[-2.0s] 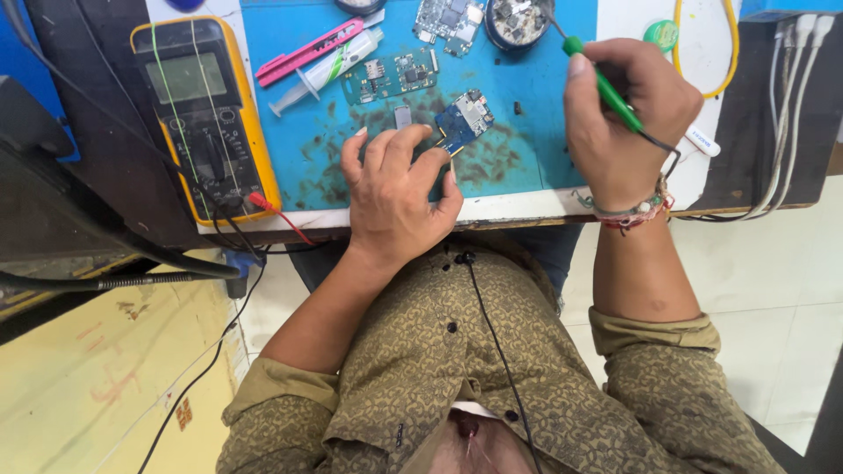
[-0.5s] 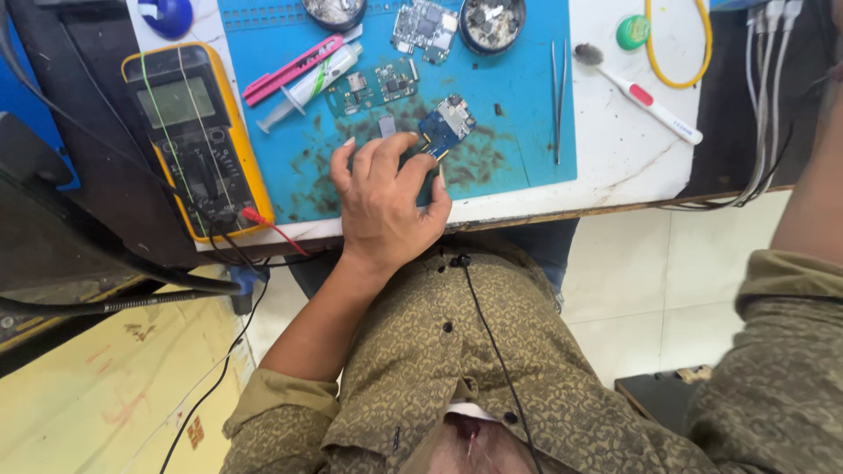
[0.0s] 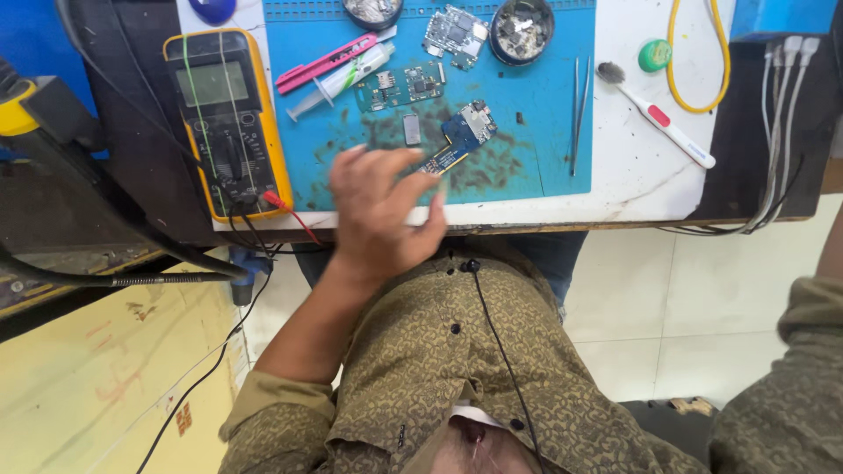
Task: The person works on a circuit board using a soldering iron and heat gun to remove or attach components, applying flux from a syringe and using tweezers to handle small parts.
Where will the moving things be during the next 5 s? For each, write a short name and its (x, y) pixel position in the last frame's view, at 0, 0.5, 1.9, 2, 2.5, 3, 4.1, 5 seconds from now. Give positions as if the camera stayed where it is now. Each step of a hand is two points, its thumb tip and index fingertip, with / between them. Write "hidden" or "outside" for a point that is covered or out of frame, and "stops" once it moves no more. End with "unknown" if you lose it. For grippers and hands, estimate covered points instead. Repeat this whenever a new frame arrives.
black-handled soldering iron: hidden hidden (40, 33) outside (509, 190) (607, 188) (531, 210) (530, 211)
right hand: (732, 70)/(735, 69) (582, 193)/(591, 189) (468, 282)/(468, 279) (466, 278)/(465, 274) (483, 191)/(532, 159) (597, 202)/(609, 174) (509, 188)/(523, 182) (509, 188)/(522, 182)

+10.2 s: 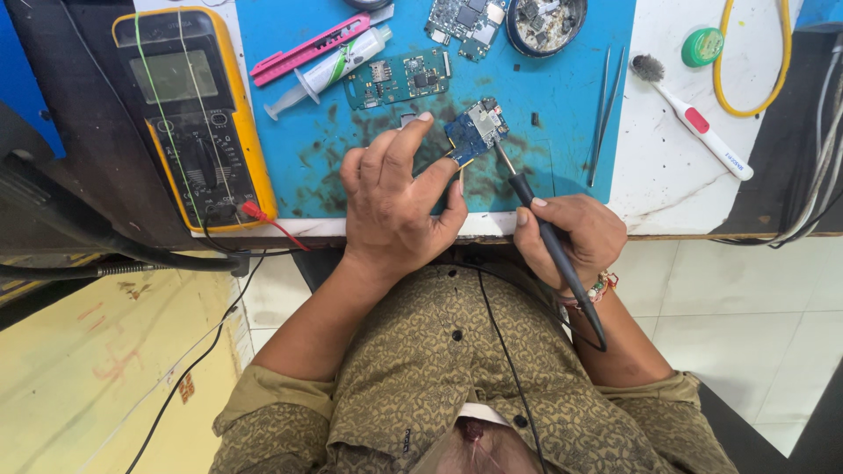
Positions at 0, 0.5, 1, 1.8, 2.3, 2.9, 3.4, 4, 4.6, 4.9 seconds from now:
black-handled soldering iron: (545, 233) (545, 232) (545, 232) (557, 231) (612, 165) (615, 117) (611, 114) (559, 238) stops
right hand: (525, 207)/(541, 203) (523, 206)/(538, 204) (525, 206)/(540, 201) (541, 209)/(555, 203) (592, 147)/(617, 136) (585, 81)/(593, 75) (581, 73)/(591, 72) (536, 207)/(553, 203) (529, 204)/(546, 204) (530, 205)/(545, 203)

